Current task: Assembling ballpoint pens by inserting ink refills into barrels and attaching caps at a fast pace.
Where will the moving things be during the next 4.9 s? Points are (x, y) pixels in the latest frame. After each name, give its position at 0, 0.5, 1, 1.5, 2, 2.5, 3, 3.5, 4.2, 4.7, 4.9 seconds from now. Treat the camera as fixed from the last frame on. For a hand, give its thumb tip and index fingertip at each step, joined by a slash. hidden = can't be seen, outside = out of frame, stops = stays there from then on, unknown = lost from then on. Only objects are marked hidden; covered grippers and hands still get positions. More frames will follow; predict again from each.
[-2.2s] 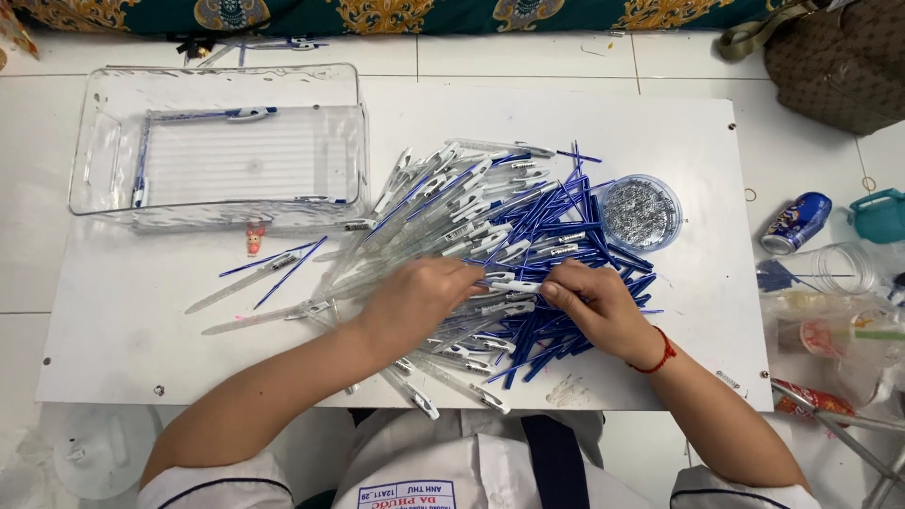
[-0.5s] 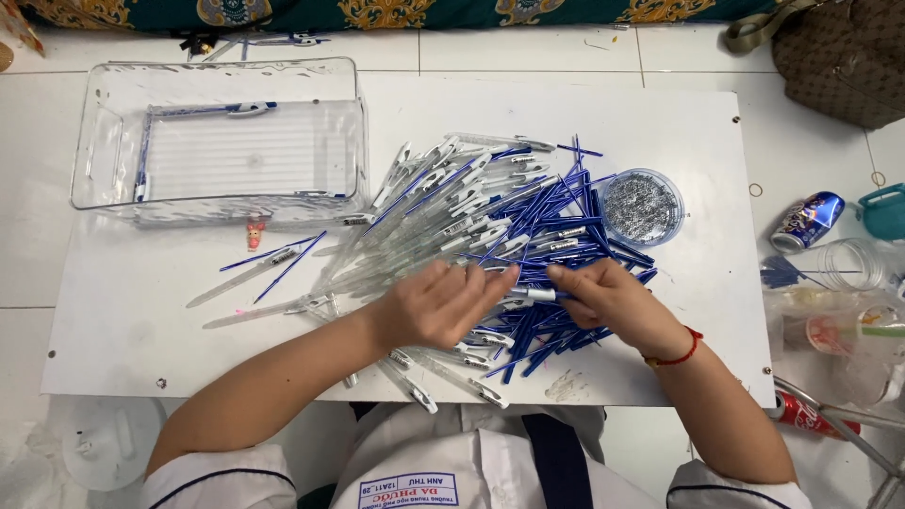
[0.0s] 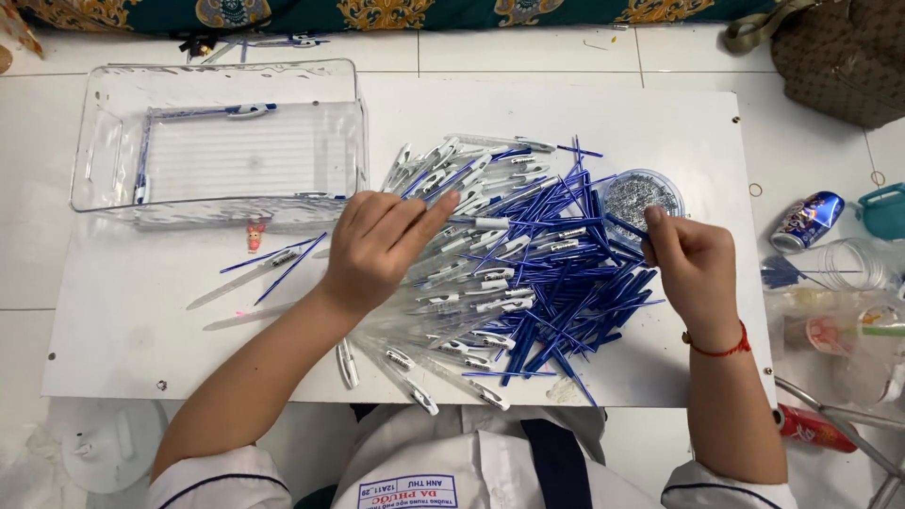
clear pen with white clip: (464, 222) (489, 251) (430, 219) (469, 253) (509, 289) hidden hidden hidden hidden hidden hidden
clear pen with white clip: (303, 195) (303, 195) (303, 195) (303, 195) (303, 195) (303, 195) (303, 99) (484, 270) (511, 279) (472, 234) (433, 196)
dark blue pen tube: (629, 226) (548, 255) (588, 223) hidden hidden hidden hidden hidden hidden hidden hidden
dark blue pen tube: hidden hidden hidden hidden hidden hidden hidden hidden (557, 283) (646, 231) (656, 221)
left hand: (430, 204)/(457, 197) (457, 226)/(483, 221) (437, 236)/(427, 198) (479, 244)/(476, 242) (526, 308)/(524, 305) (273, 170)/(285, 174) (287, 124)/(298, 122) (473, 287)/(485, 266) (492, 286)/(506, 270) (457, 253)/(468, 228) (429, 223)/(431, 200)
right hand: (639, 212)/(643, 264) (564, 262)/(553, 254) (627, 225)/(618, 227) (585, 243)/(581, 233) (533, 303)/(518, 295) (642, 224)/(644, 209) (631, 223)/(628, 206) (544, 282)/(529, 260) (566, 279)/(559, 296) (680, 214)/(711, 256) (694, 213)/(721, 259)

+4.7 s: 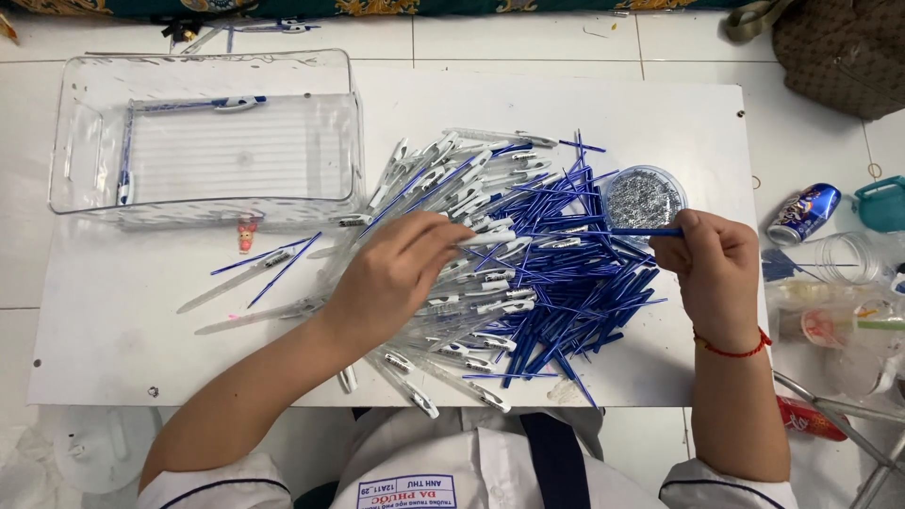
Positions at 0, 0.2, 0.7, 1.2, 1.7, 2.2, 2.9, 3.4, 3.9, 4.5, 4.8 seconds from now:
clear pen with white clip: (470, 239) (429, 200) (467, 256) (470, 271) (487, 252) (515, 308) hidden hidden hidden hidden hidden
clear pen with white clip: (201, 105) (201, 105) (201, 105) (201, 105) (201, 105) (201, 105) (201, 105) (219, 124) (461, 234) (490, 278) (493, 282)
left hand: (454, 255)/(465, 231) (424, 224)/(426, 201) (465, 275)/(464, 261) (469, 282)/(469, 270) (473, 270)/(490, 242) (516, 320)/(518, 321) (438, 256)/(460, 214) (226, 136)/(223, 109) (432, 220)/(453, 198) (493, 286)/(484, 272) (498, 290)/(495, 276)
right hand: (682, 215)/(712, 259) (696, 214)/(723, 262) (648, 231)/(640, 272) (545, 279)/(541, 249) (557, 267)/(548, 243) (537, 273)/(482, 296) (657, 192)/(633, 194) (615, 219)/(603, 221) (562, 266)/(549, 229) (536, 284)/(539, 282) (542, 281)/(540, 300)

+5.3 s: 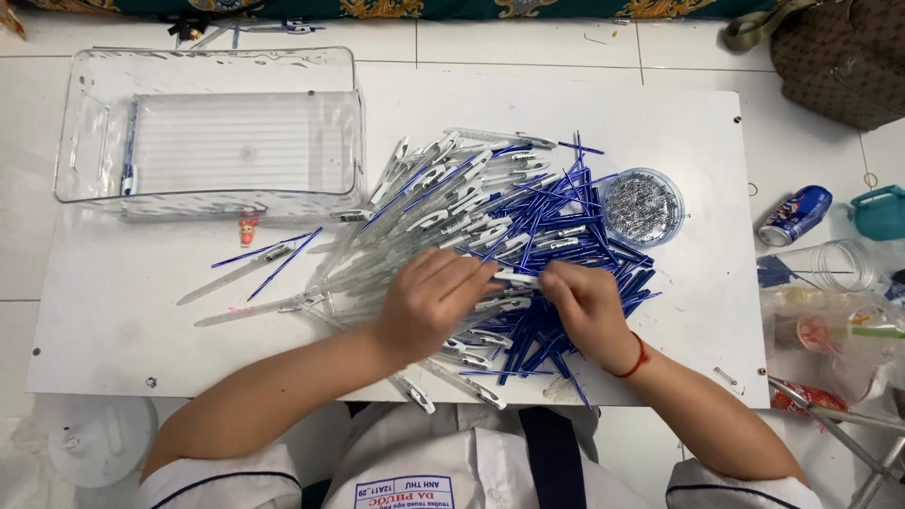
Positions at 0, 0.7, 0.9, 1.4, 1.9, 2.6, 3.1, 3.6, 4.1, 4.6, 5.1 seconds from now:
clear pen with white clip: (498, 276) (497, 276) (482, 275) (442, 224) (503, 291) (426, 193) (496, 279) (539, 273) hidden hidden hidden
clear pen with white clip: (130, 147) (130, 147) (130, 147) (130, 147) (130, 147) (130, 147) (130, 147) (130, 147) (130, 147) (130, 147) (195, 135)
left hand: (498, 283)/(498, 273) (486, 276)/(489, 270) (468, 266)/(470, 270) (442, 225)/(439, 215) (498, 286)/(498, 293) (408, 212)/(418, 194) (485, 258)/(509, 256) (517, 263)/(534, 262) (301, 123)/(304, 130) (215, 184)/(210, 182) (162, 185)/(151, 187)
right hand: (541, 278)/(555, 309) (546, 273)/(550, 294) (569, 252)/(592, 299) (585, 244)/(587, 244) (519, 302)/(494, 273) (567, 255)/(548, 259) (558, 264)/(513, 259) (584, 247)/(564, 276) (617, 221)/(611, 214) (589, 238)/(586, 229) (576, 247)/(572, 237)

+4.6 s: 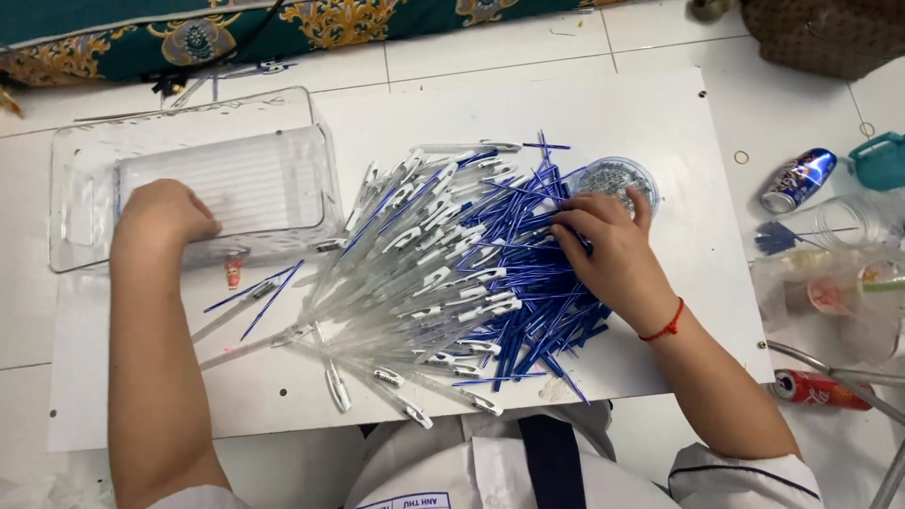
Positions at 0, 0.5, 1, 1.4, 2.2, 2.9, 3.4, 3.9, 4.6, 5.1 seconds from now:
clear pen with white clip: (117, 191) (161, 186) (129, 135) (427, 236) (461, 265) (460, 271) (412, 264) (401, 245) (368, 232) (356, 233)
dark blue pen tube: hidden hidden hidden hidden hidden (542, 266) (556, 254) (580, 235) hidden hidden
thin blue ink refill: hidden hidden hidden hidden hidden hidden hidden hidden (584, 211) (530, 233)
left hand: (202, 227)/(198, 225) (154, 234)/(145, 237) (125, 202)/(91, 155) (468, 261)/(452, 240) (444, 276)/(455, 266) (456, 278)/(460, 272) (430, 262)/(437, 260) (420, 253)/(418, 247) (400, 243)/(399, 229) (403, 238)/(403, 230)
right hand: (558, 232)/(554, 223) (546, 242)/(541, 234) (541, 242)/(534, 233) (501, 293)/(486, 267) (538, 253)/(538, 279) (538, 242)/(567, 290) (583, 223)/(590, 270) (588, 209)/(574, 236) (614, 204)/(615, 232) (551, 230)/(546, 231)

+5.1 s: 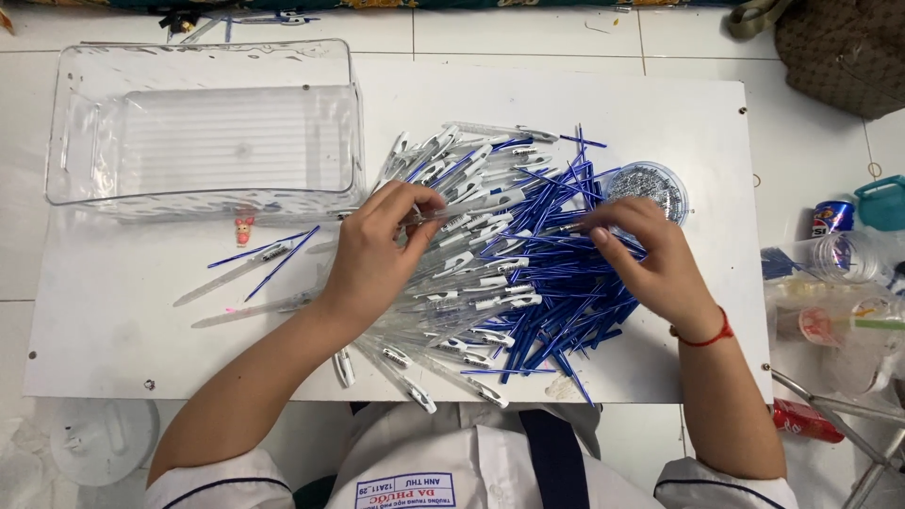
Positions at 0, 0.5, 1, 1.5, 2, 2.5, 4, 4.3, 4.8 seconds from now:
clear pen with white clip: (452, 211) (545, 277) (490, 242) hidden hidden hidden hidden hidden hidden
clear pen with white clip: hidden hidden hidden hidden (258, 158) (301, 102) (499, 258) (494, 271) (502, 259)
dark blue pen tube: hidden hidden hidden hidden hidden hidden hidden (558, 274) (578, 257)
left hand: (438, 219)/(442, 210) (544, 274)/(530, 276) (468, 227)/(470, 228) (224, 172)/(241, 173) (256, 166)/(261, 160) (304, 109)/(305, 103) (468, 268)/(476, 259) stops
right hand: (593, 228)/(585, 229) (575, 242)/(515, 274) (645, 192)/(604, 210) (613, 210)/(600, 206) (615, 212)/(595, 215) (600, 228)/(587, 212) (568, 259)/(557, 249) (561, 264)/(566, 301) (589, 236)/(604, 293)

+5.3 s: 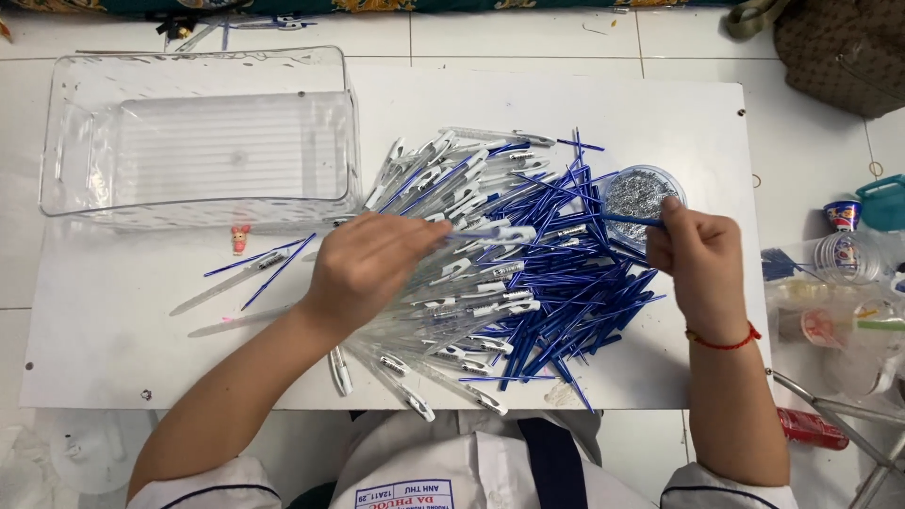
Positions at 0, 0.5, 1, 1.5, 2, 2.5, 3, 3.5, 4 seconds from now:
clear pen with white clip: (474, 235) (497, 263) (455, 213) (381, 250) stops
thin blue ink refill: hidden hidden (542, 244) (530, 269) hidden hidden hidden hidden hidden
left hand: (436, 242)/(446, 233) (469, 246)/(484, 250) (434, 213)/(448, 203) (513, 280)/(514, 258) (509, 268)/(516, 235) (496, 278)/(498, 242) (399, 417)/(394, 441) (367, 441)/(369, 444) (335, 418)/(312, 421)
right hand: (661, 201)/(682, 258) (612, 231)/(534, 266) (567, 248)/(553, 277) (538, 267)/(529, 264) (553, 262)/(548, 229) (620, 224)/(627, 207) (711, 259)/(709, 253) (646, 420)/(654, 436) (675, 407)/(690, 389)

